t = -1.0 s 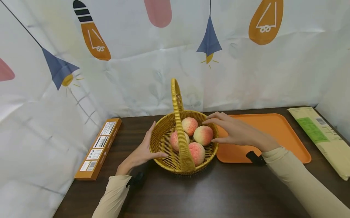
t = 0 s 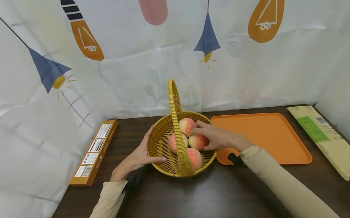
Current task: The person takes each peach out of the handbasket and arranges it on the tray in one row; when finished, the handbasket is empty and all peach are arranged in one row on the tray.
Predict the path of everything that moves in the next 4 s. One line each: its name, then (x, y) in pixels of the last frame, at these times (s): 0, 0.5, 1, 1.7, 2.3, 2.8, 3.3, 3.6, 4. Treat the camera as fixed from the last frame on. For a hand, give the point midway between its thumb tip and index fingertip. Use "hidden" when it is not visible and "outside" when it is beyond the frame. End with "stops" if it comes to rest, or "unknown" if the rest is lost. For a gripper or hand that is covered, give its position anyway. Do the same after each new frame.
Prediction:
pink and yellow peach: (199, 141) (195, 142) (194, 141) (234, 117) (231, 124) (224, 127) stops
right hand: (190, 145) (185, 146) (185, 145) (227, 114) (222, 125) (217, 127) (215, 126) (217, 126) (206, 119)

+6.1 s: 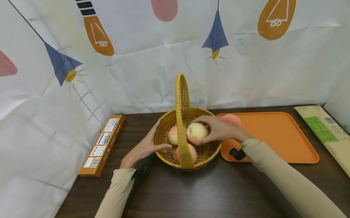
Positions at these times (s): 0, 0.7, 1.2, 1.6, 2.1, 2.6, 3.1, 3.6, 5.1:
pink and yellow peach: (197, 133) (226, 123) (257, 110) (261, 115) (254, 124) stops
right hand: (188, 136) (218, 119) (251, 105) (253, 113) (244, 123) (242, 124) (244, 124) (246, 123) (177, 158)

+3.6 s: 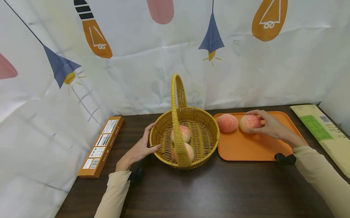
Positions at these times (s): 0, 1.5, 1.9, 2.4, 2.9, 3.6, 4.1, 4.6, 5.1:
pink and yellow peach: (183, 153) (183, 153) (183, 152) (184, 148) (222, 118) (272, 109) (270, 125) stops
right hand: (243, 123) (174, 158) (175, 158) (176, 152) (217, 120) (268, 108) (264, 126) (262, 127) (262, 123)

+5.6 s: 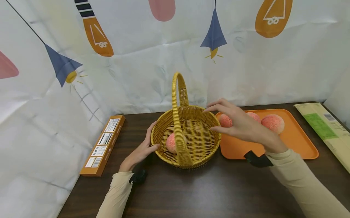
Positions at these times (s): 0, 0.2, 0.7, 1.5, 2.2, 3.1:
pink and yellow peach: (176, 142) (176, 142) (176, 144) (179, 147) (256, 97) (297, 122)
right hand: (203, 123) (179, 137) (165, 146) (168, 148) (249, 98) (294, 117)

